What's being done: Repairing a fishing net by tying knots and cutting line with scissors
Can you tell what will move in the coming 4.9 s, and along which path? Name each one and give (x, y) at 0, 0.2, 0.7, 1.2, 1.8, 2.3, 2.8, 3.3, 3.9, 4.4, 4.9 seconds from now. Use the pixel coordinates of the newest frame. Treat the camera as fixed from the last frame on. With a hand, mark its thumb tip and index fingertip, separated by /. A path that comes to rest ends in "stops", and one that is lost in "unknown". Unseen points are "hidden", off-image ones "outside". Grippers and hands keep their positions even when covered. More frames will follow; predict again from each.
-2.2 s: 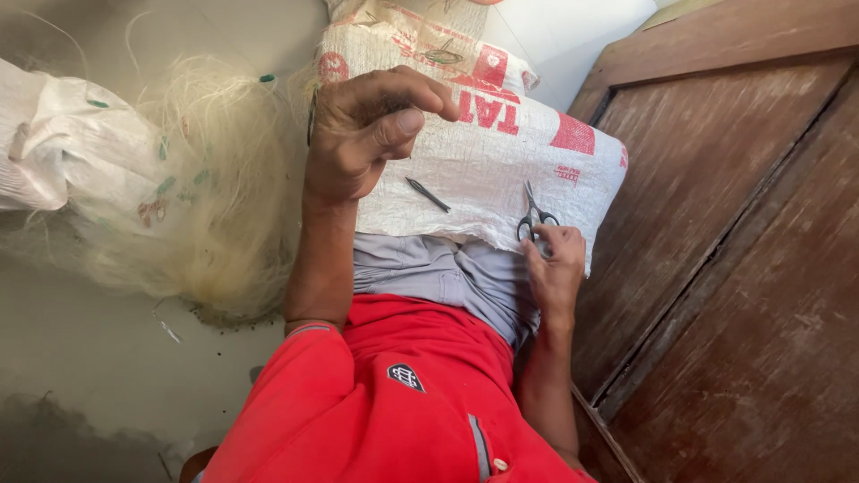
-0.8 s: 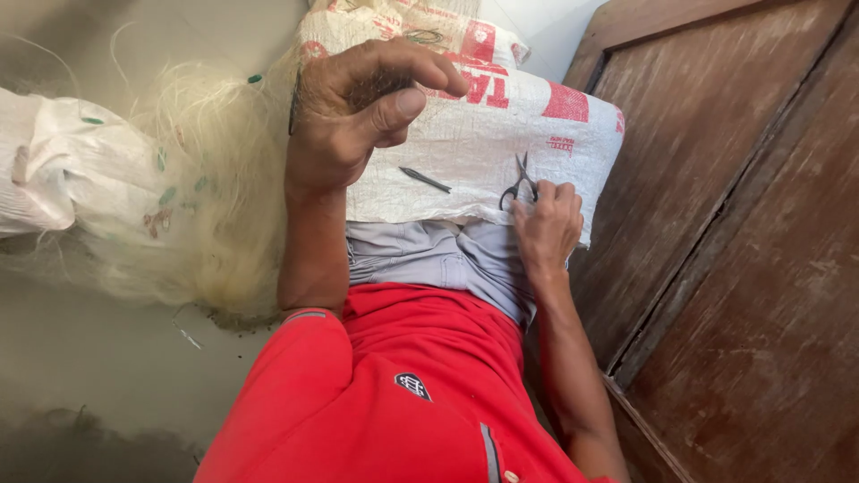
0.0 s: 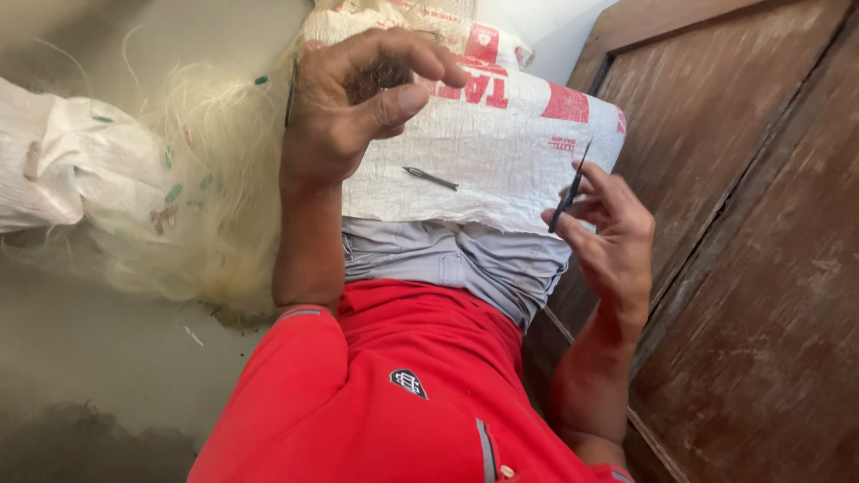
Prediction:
small black-handled scissors: (570, 192) (528, 134) (485, 86) (480, 83) (479, 86) (478, 90) (483, 88) (484, 91) (487, 98) (494, 82) (442, 189)
tan mesh fishing net: (345, 78) (335, 76) (329, 77) (333, 77) (336, 78) (334, 80) (337, 77) (322, 64) (329, 62) (338, 64) (342, 57)
left hand: (420, 99)/(433, 73) (413, 91)/(422, 70) (406, 95)/(415, 74) (409, 92)/(418, 72) (408, 95)/(416, 74) (410, 99)/(419, 78) (409, 92)/(414, 72) (386, 71)/(372, 48) (392, 61)/(396, 44) (393, 57)/(391, 44) (396, 39)/(394, 33)
right hand: (547, 218)/(575, 161) (521, 155)/(548, 105) (493, 89)/(496, 63) (494, 88)/(490, 64) (488, 84)/(488, 66) (489, 83)/(487, 71) (483, 88)/(493, 71) (483, 107)/(496, 68) (505, 115)/(499, 74) (513, 98)/(507, 54) (457, 223)/(423, 183)

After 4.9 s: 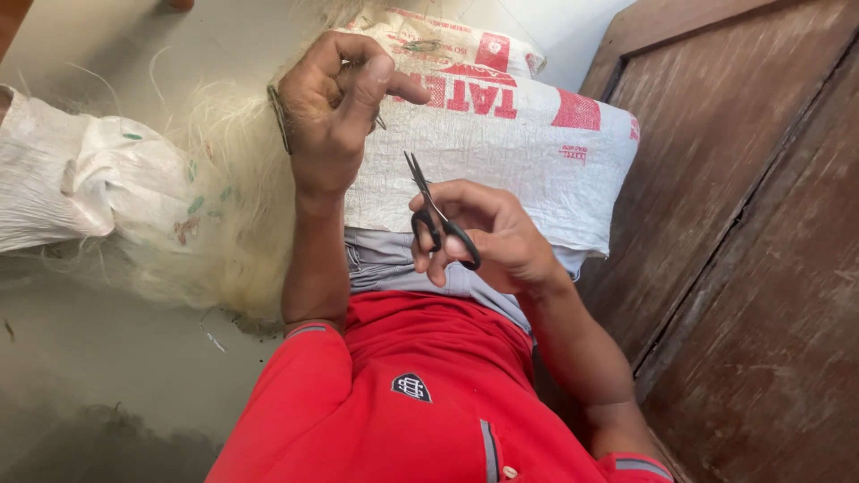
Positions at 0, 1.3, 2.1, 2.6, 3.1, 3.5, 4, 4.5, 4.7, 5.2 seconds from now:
small black-handled scissors: (434, 211) (412, 155) (416, 149) (419, 156) (543, 190) (533, 196) (595, 169) (530, 177) (529, 152) (473, 93)
tan mesh fishing net: (333, 89) (328, 108) (346, 102) (340, 106) (327, 95) (337, 97) (333, 102) (324, 98) (317, 99) (306, 106)
left hand: (384, 69)/(383, 63) (387, 94)/(388, 95) (398, 91)/(395, 94) (391, 94)/(393, 96) (374, 80)/(373, 87) (375, 83)/(372, 95) (406, 90)/(360, 86) (380, 84)/(339, 100) (377, 90)/(333, 99) (375, 106)/(330, 106)
right hand: (448, 245)/(417, 205) (417, 182)/(403, 140) (417, 174)/(404, 136) (418, 179)/(409, 144) (539, 205)/(553, 188) (531, 212)/(544, 194) (577, 190)/(601, 142) (523, 207)/(523, 157) (521, 173)/(526, 130) (499, 83)/(479, 68)

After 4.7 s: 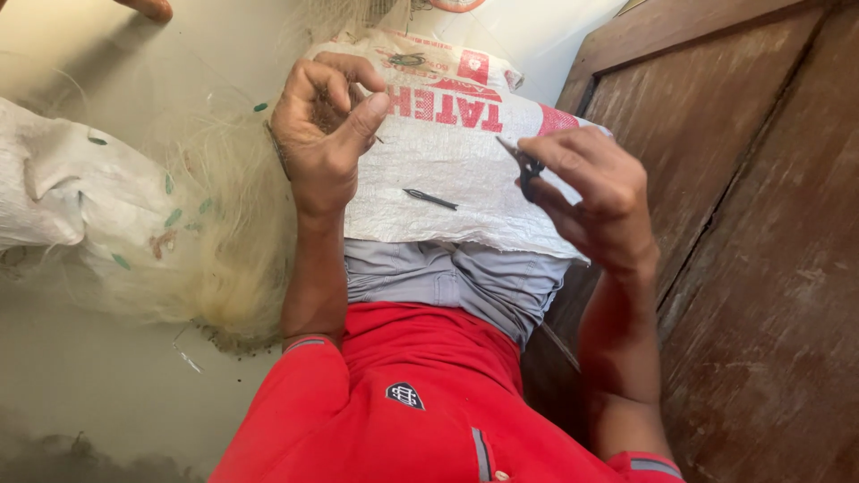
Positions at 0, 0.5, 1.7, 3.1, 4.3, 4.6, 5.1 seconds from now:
small black-handled scissors: (523, 162) (466, 110) (433, 106) (524, 199) (528, 209) stops
black netting needle: (429, 199) (429, 199) (429, 199) (429, 199) (475, 185) (548, 146) (410, 146)
tan mesh fishing net: (322, 111) (312, 118) (322, 131) (321, 123) (335, 105) (343, 104) (357, 107)
left hand: (380, 104)/(339, 111) (378, 118)/(336, 118) (396, 145)/(358, 139) (381, 106)/(400, 87) (419, 105)/(416, 70) (418, 99)/(419, 83) (412, 108)/(420, 95)
right hand: (515, 182)/(521, 142) (495, 98)/(479, 84) (482, 90)/(442, 75) (530, 211)/(535, 194) (475, 197)/(473, 189) (540, 165)/(550, 121) (441, 152)/(407, 113)

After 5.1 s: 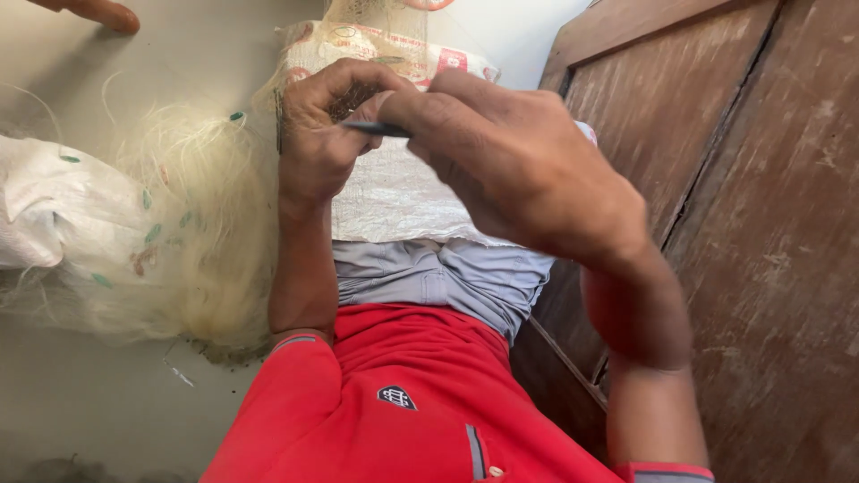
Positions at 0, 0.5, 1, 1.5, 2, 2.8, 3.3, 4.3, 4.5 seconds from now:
black netting needle: (381, 129) (454, 103) (435, 113) (457, 105) (471, 121) (525, 95) (572, 84) (623, 85) (501, 127)
tan mesh fishing net: (336, 105) (336, 108) (335, 108) (342, 110) (349, 112) stops
left hand: (390, 105)/(397, 91) (385, 101)/(407, 101) (400, 109)/(400, 97) (397, 106)/(400, 101) (400, 104)/(406, 103) (406, 111)/(401, 109) (395, 112)/(394, 109) (394, 106)/(394, 106) (403, 111)/(402, 107)
right hand: (419, 144)/(382, 104) (452, 118)/(441, 93) (450, 125)/(431, 99) (446, 133)/(450, 81) (454, 141)/(450, 115) (534, 99)/(509, 94) (590, 87)/(565, 80) (638, 81)/(628, 80) (497, 123)/(502, 105)

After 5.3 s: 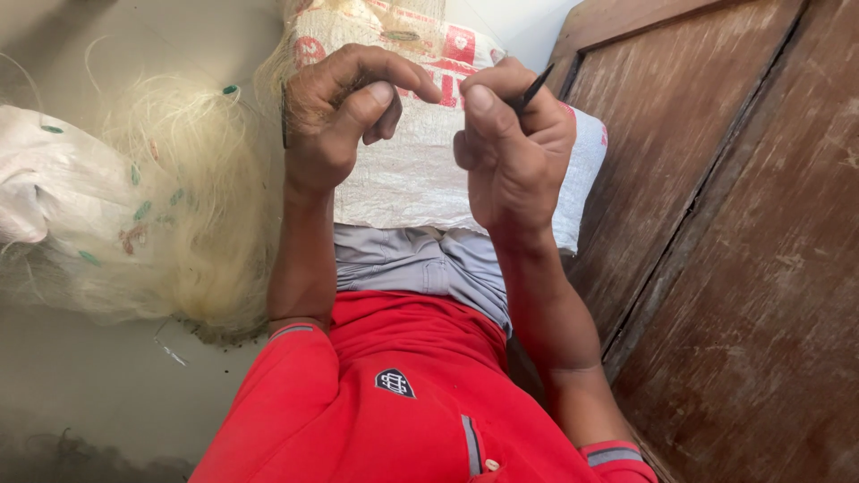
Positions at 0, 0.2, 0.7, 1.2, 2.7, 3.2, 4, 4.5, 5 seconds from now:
black netting needle: (532, 91) (500, 100) (479, 121) (604, 56) (731, 101) (744, 106) (773, 109) (784, 110) (786, 115)
left hand: (384, 99)/(403, 81) (390, 112)/(409, 75) (412, 99)/(406, 83) (406, 96)/(405, 88) (397, 96)/(395, 88) (394, 93)/(389, 85) (382, 99)/(381, 91) (382, 99)/(381, 92) (397, 93)/(397, 93)
right hand: (482, 96)/(470, 99) (452, 110)/(446, 103) (426, 102)/(424, 103) (544, 58)/(540, 54) (681, 84)/(681, 84) (695, 88)/(691, 92) (724, 89)/(719, 105) (738, 92)/(729, 100) (741, 96)/(735, 107)

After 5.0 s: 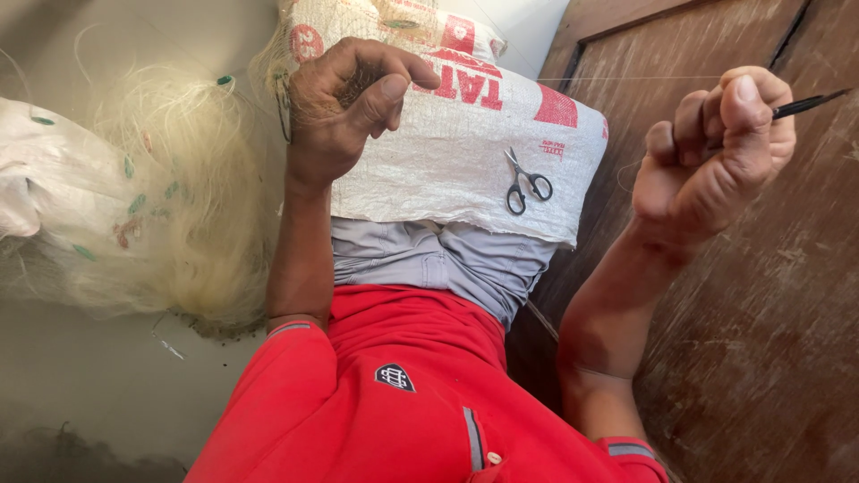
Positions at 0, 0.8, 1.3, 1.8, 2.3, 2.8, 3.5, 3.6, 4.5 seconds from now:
black netting needle: (795, 107) (467, 90) (440, 87) (420, 86) (429, 136) (456, 135) (629, 266) (646, 300) (693, 358)
tan mesh fishing net: (344, 89) (337, 111) (350, 110) (365, 93) (353, 88) (344, 93) stops
left hand: (398, 83)/(398, 83) (415, 103)/(409, 97) (423, 104)/(431, 90) (413, 108)/(427, 86) (414, 86)/(411, 83) (409, 85)/(407, 82) (406, 89)/(401, 87) (407, 89)/(399, 88) (401, 86)/(395, 81)
right hand: (748, 88)/(742, 100) (448, 87)/(456, 90) (445, 85)/(461, 72) (367, 133)/(383, 125) (427, 155)/(431, 123) (460, 134)/(482, 79) (636, 304)/(642, 272) (652, 321)/(646, 297) (679, 369)/(666, 366)

